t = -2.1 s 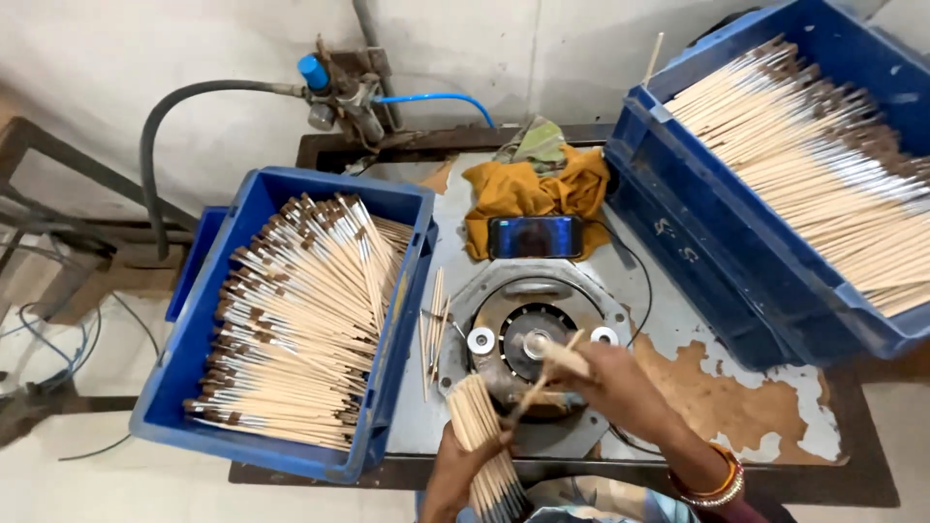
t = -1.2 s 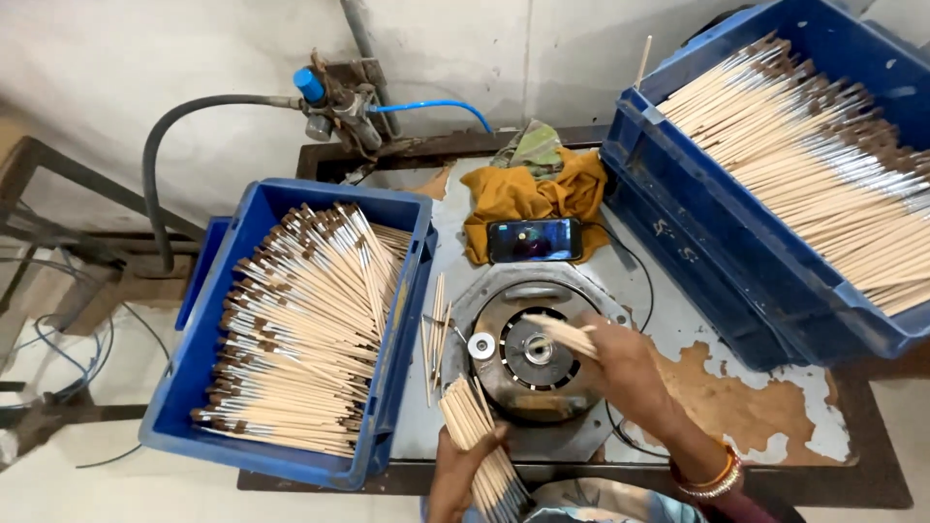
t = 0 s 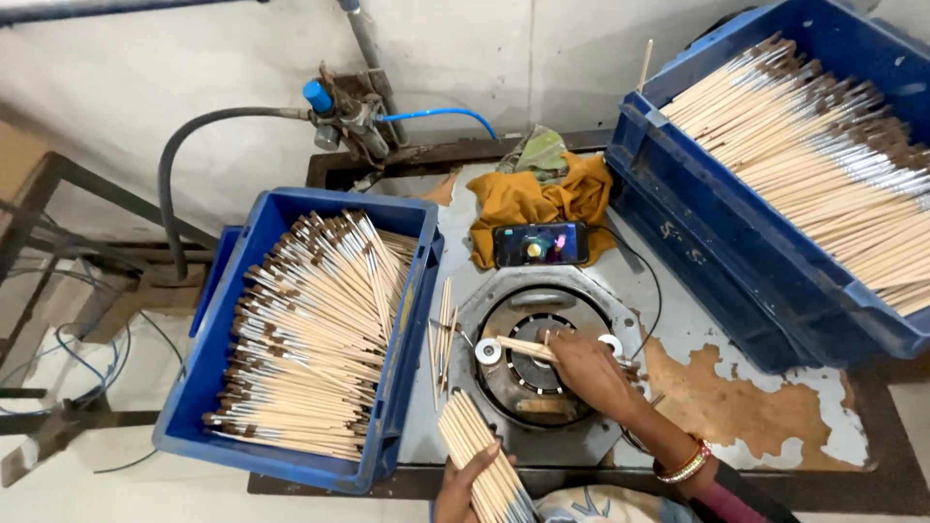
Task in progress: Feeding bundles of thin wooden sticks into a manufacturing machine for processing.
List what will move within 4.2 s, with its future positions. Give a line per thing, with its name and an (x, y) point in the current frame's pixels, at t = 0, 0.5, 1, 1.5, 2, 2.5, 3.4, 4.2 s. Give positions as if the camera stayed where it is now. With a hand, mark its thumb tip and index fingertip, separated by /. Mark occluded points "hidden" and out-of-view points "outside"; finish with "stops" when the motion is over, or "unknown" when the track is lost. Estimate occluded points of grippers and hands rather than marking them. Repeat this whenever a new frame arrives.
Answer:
small bunch of wooden-handled paintbrushes: (561, 357) (572, 353) (554, 389) (566, 367) (558, 433) (564, 436) (568, 362) (565, 362)
left hand: (493, 447)/(490, 438) (495, 430)/(489, 424) (511, 456)/(499, 435) (492, 439)/(490, 433) (522, 463)/(508, 431) (539, 483)/(526, 439) (502, 463)/(486, 442) (497, 450)/(489, 436)
right hand: (554, 356)/(545, 339) (567, 357)/(556, 335) (537, 394)/(528, 371) (562, 359)/(552, 340) (528, 435)/(523, 415) (534, 445)/(524, 410) (558, 366)/(552, 350) (559, 364)/(543, 343)

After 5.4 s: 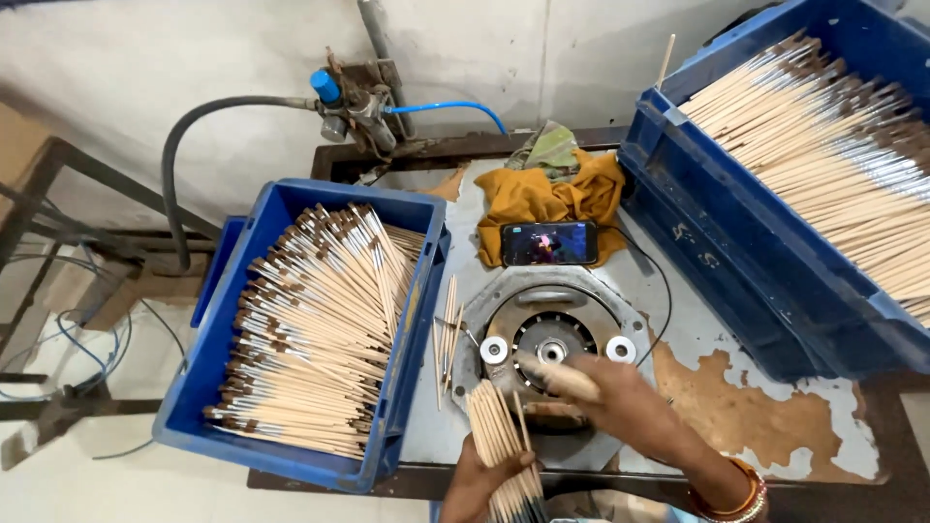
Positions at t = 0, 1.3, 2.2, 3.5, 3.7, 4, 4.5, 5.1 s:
small bunch of wooden-handled paintbrushes: (587, 388) (617, 355) (594, 358) (563, 372) (566, 428) (582, 359) (583, 391) (580, 408)
left hand: (528, 457)/(517, 428) (511, 439)/(508, 429) (500, 432)/(499, 424) (517, 455)/(510, 436) (526, 452)/(520, 425) (504, 441)/(501, 429) (523, 446)/(515, 431) (540, 461)/(525, 433)
right hand: (559, 410)/(546, 385) (577, 373)/(578, 358) (582, 358)/(569, 336) (557, 370)/(546, 346) (550, 431)/(545, 413) (572, 361)/(562, 340) (552, 393)/(552, 383) (544, 410)/(549, 412)

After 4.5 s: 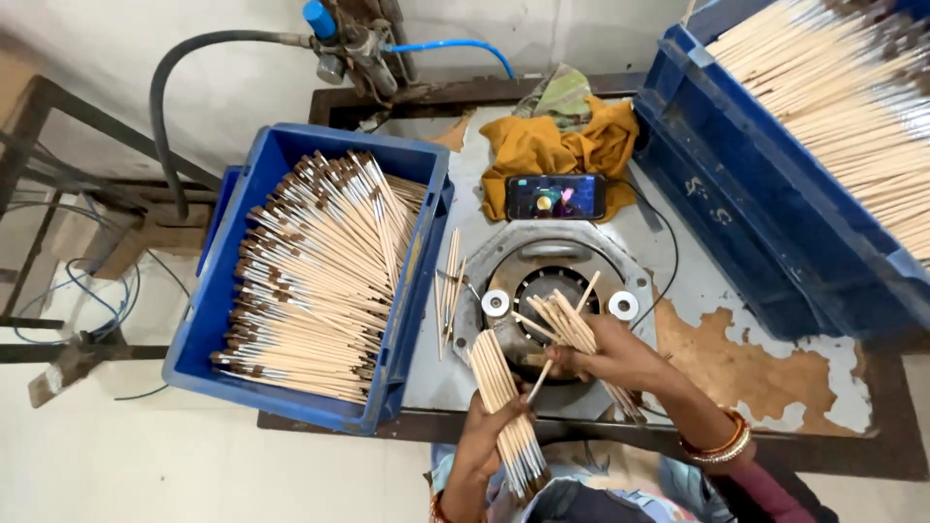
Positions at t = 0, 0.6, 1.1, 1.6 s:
bundle of wooden-handled paintbrushes: (506, 411) (514, 421) (489, 393) (473, 375)
small bunch of wooden-handled paintbrushes: (589, 350) (585, 367) (620, 427) outside
left hand: (525, 401)/(517, 387) (542, 417)/(527, 389) unknown
right hand: (556, 351)/(557, 341) (548, 367)/(552, 369) (597, 444)/(589, 432) outside/(918, 182)

